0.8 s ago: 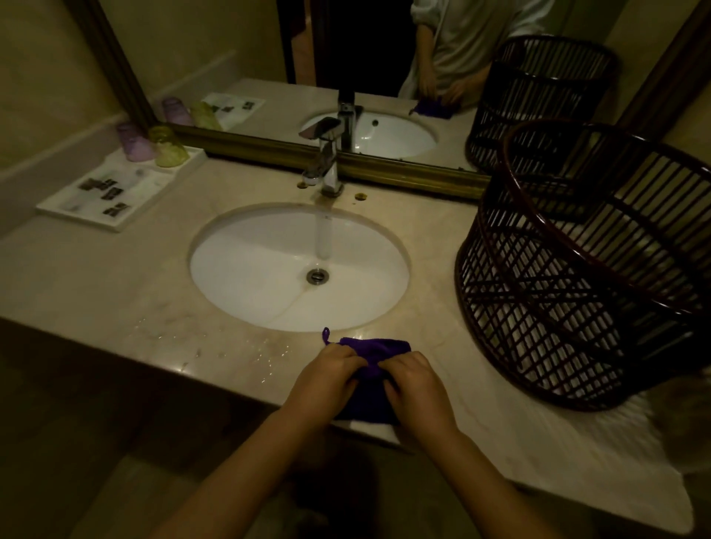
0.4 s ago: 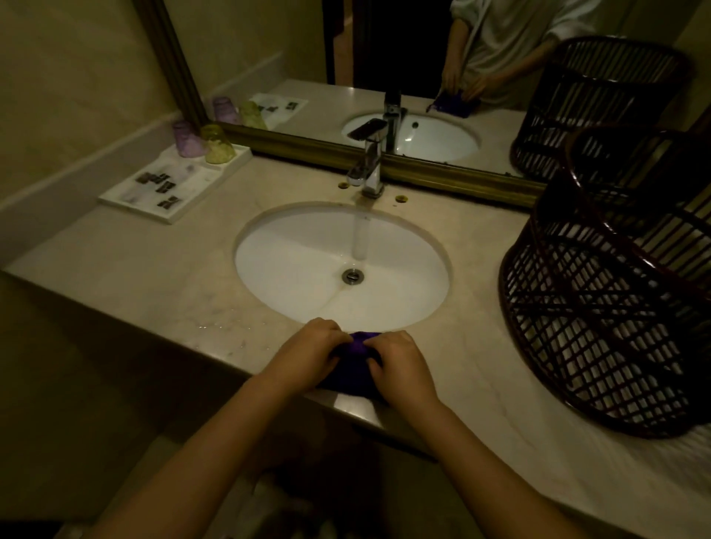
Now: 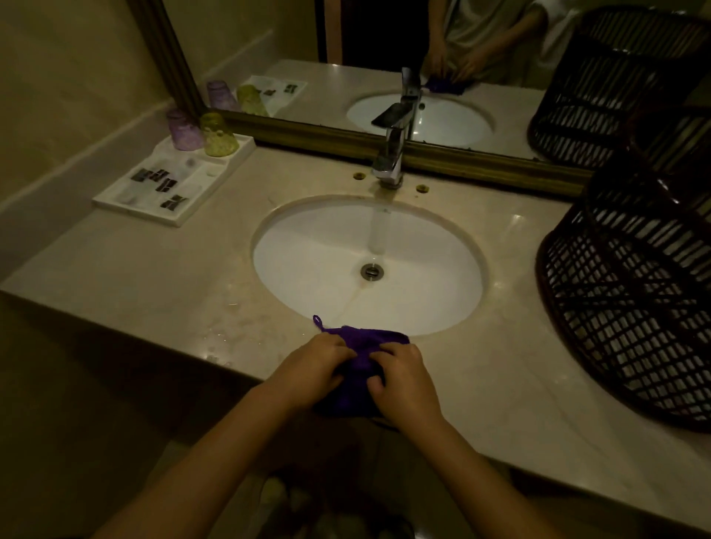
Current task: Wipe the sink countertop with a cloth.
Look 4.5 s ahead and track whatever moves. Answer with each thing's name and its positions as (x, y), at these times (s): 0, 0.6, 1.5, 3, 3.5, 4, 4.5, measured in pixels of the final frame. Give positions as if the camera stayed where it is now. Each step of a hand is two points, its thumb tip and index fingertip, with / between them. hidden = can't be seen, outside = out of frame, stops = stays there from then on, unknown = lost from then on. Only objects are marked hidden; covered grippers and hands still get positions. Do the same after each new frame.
purple cloth: (359, 370) (365, 371) (275, 329) (185, 316) (181, 325) (185, 327) (168, 344)
left hand: (347, 369)/(358, 354) (226, 296)/(234, 264) (165, 290)/(172, 264) (142, 290)/(159, 260) (167, 339)/(192, 312) (163, 337)/(187, 307) (122, 368)/(143, 350)
right hand: (375, 369)/(371, 352) (336, 361)/(358, 329) (242, 315)/(282, 293) (163, 312)/(173, 287) (173, 382)/(196, 346) (184, 351)/(206, 322) (173, 385)/(176, 356)

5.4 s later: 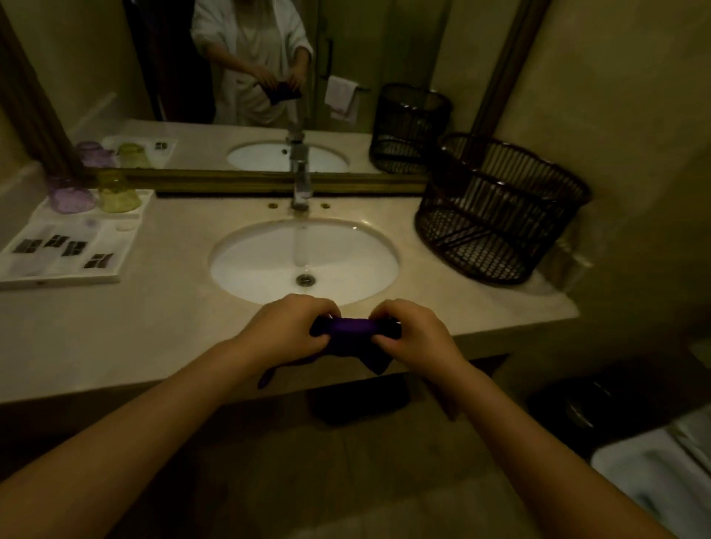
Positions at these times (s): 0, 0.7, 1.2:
purple cloth: (350, 339) (456, 284) (449, 261)
left hand: (330, 333)/(342, 319) (444, 272)/(448, 267) (438, 252)/(440, 250)
right hand: (373, 336)/(369, 320) (478, 276)/(474, 269) (466, 258)/(463, 253)

